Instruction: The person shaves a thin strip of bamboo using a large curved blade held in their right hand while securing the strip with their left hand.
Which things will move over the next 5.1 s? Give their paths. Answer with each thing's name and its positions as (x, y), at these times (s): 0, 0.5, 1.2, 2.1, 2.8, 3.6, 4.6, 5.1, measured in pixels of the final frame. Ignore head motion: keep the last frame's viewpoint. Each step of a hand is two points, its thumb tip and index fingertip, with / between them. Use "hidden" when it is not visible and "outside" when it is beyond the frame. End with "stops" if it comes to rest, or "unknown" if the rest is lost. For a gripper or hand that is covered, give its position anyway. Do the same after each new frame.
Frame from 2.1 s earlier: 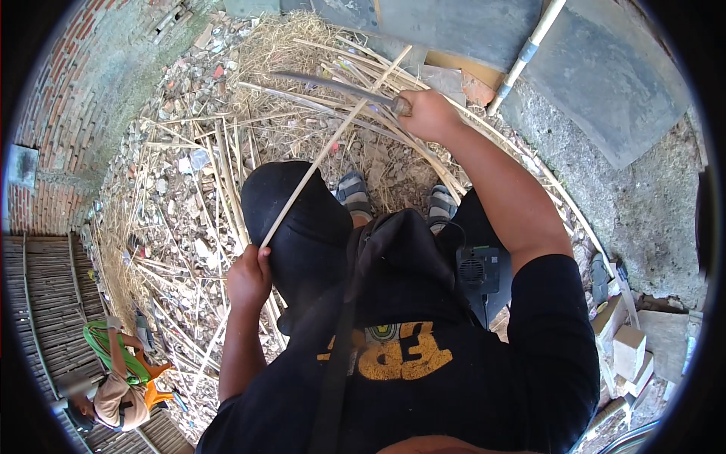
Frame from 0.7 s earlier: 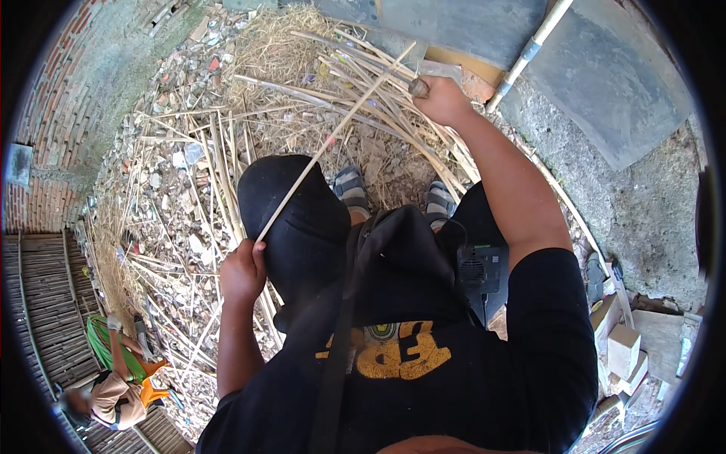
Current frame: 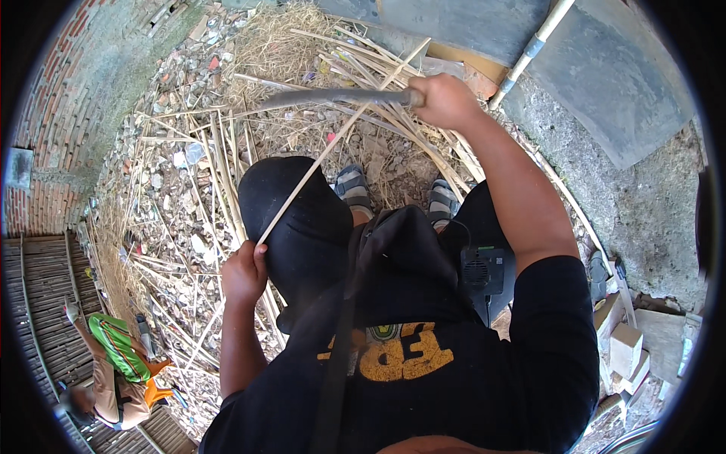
large curved machete: (340, 95) (380, 47) (351, 90) (373, 70) (346, 90) stops
thin bamboo strip: (298, 188) (301, 186) (300, 193) (293, 203) (297, 197) stops
right hand: (418, 108)/(415, 97) (436, 88)/(435, 69) (423, 111)/(416, 94) (428, 100)/(427, 89) (413, 114)/(412, 93) stops

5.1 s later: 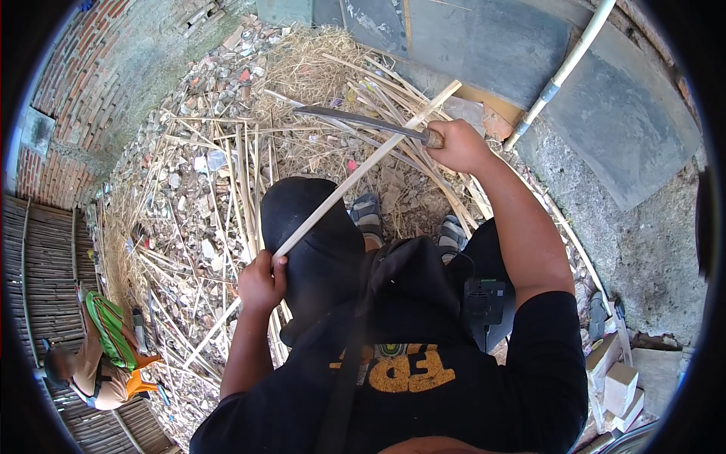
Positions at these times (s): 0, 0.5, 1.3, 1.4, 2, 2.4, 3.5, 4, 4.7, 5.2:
large curved machete: (369, 120) (369, 121) (368, 121) (369, 120) (369, 119) (372, 120) (372, 117) (372, 118) (373, 147) (378, 125)
thin bamboo strip: (314, 217) (315, 216) (315, 216) (313, 219) (313, 222) (313, 224) (312, 221) (313, 221) (294, 243) (317, 207)
right hand: (427, 150)/(429, 132) (427, 150)/(429, 133) (426, 148)/(428, 133) (428, 149)/(430, 134) (425, 149)/(430, 135) (426, 148)/(430, 137) (425, 148)/(431, 137) (426, 148)/(430, 137) (430, 162)/(432, 150) (429, 152)/(440, 142)

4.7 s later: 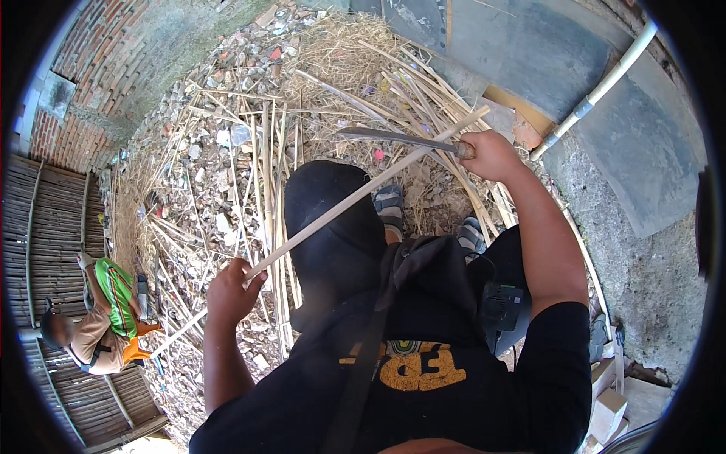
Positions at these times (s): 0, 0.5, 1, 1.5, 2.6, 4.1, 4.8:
large curved machete: (406, 138) (414, 117) (395, 135) (396, 132) (397, 130) (366, 156) (367, 148)
thin bamboo strip: (315, 226) (343, 193) (351, 184) (361, 184) (354, 198) (368, 172) (370, 170)
left hand: (263, 275)/(246, 272) (285, 266)/(276, 276) (296, 259)/(289, 267) (303, 255)/(294, 264) (294, 267)/(283, 276) (307, 251)/(297, 264) (305, 250)/(297, 264)
right hand: (460, 161)/(464, 149) (462, 151)/(474, 142) (448, 161)/(456, 150) (446, 162)/(455, 149) (448, 161)/(459, 150) (433, 173)/(433, 160) (436, 163)/(433, 149)

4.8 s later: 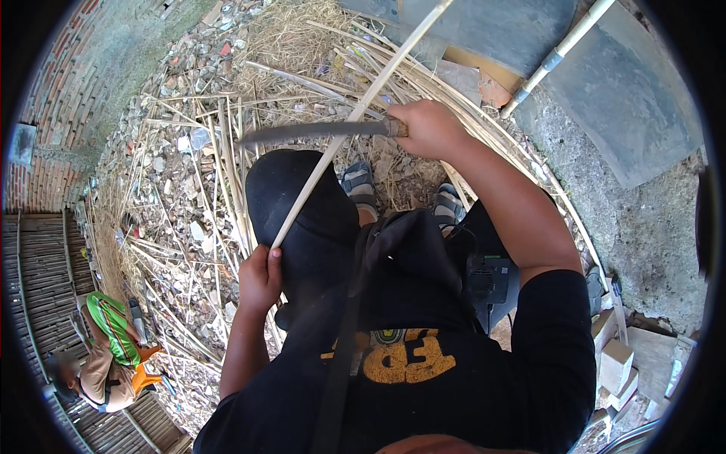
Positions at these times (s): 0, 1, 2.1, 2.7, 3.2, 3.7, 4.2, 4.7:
large curved machete: (324, 129) (351, 85) (341, 122) (400, 66) (356, 80) (348, 88) (328, 126) (351, 88)
right hand: (401, 134)/(396, 120) (413, 113)/(412, 96) (414, 123)/(410, 110) (423, 100)/(426, 91) (415, 114)/(417, 103) (414, 117)/(409, 101) (406, 133)/(400, 118) (410, 118)/(408, 104)

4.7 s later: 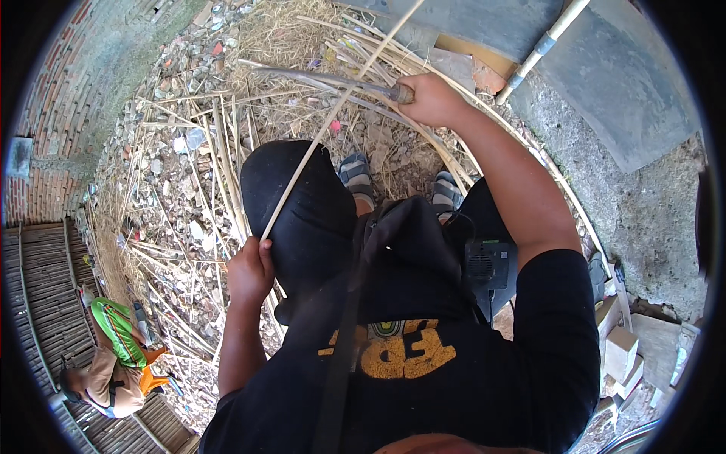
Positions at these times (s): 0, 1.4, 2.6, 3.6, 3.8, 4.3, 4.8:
large curved machete: (338, 81) (310, 117) (313, 133) (321, 103) (305, 150) (318, 127) (324, 96)
right hand: (398, 107)/(397, 92) (391, 119)/(387, 104) (391, 119)/(384, 110) (396, 113)/(395, 105) (384, 135)/(383, 127) (396, 124)/(394, 112) (400, 114)/(398, 104)

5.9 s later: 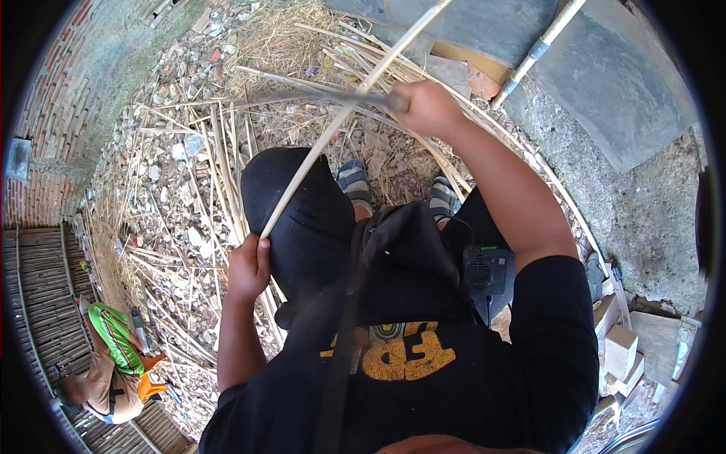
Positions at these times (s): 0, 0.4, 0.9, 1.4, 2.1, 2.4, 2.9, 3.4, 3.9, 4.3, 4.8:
large curved machete: (327, 98) (322, 119) (364, 79) (355, 61) (355, 63) (347, 75) (327, 101) (383, 67) (357, 63) (386, 9) (382, 16)
thin bamboo strip: (314, 154) (316, 149) (314, 140) (315, 140) (318, 136) (312, 140) (314, 143) (309, 150) (308, 148) (323, 150) (323, 160)
left hand: (266, 241)/(260, 255) (267, 238)/(260, 254) (267, 240)/(261, 254) (267, 239)/(261, 251) (265, 241)/(257, 254) (262, 236)/(255, 253) (263, 235)/(255, 252) (259, 234)/(251, 249) (257, 243)/(251, 259) (255, 265)/(249, 276) (256, 268)/(247, 277)
right hand: (398, 113)/(393, 103) (395, 116)/(394, 106) (406, 107)/(399, 94) (417, 100)/(413, 86) (415, 100)/(409, 87) (412, 102)/(405, 91) (404, 117)/(398, 104) (414, 98)/(413, 82) (410, 98)/(413, 84) (407, 85)/(406, 78) (407, 92)/(411, 87)

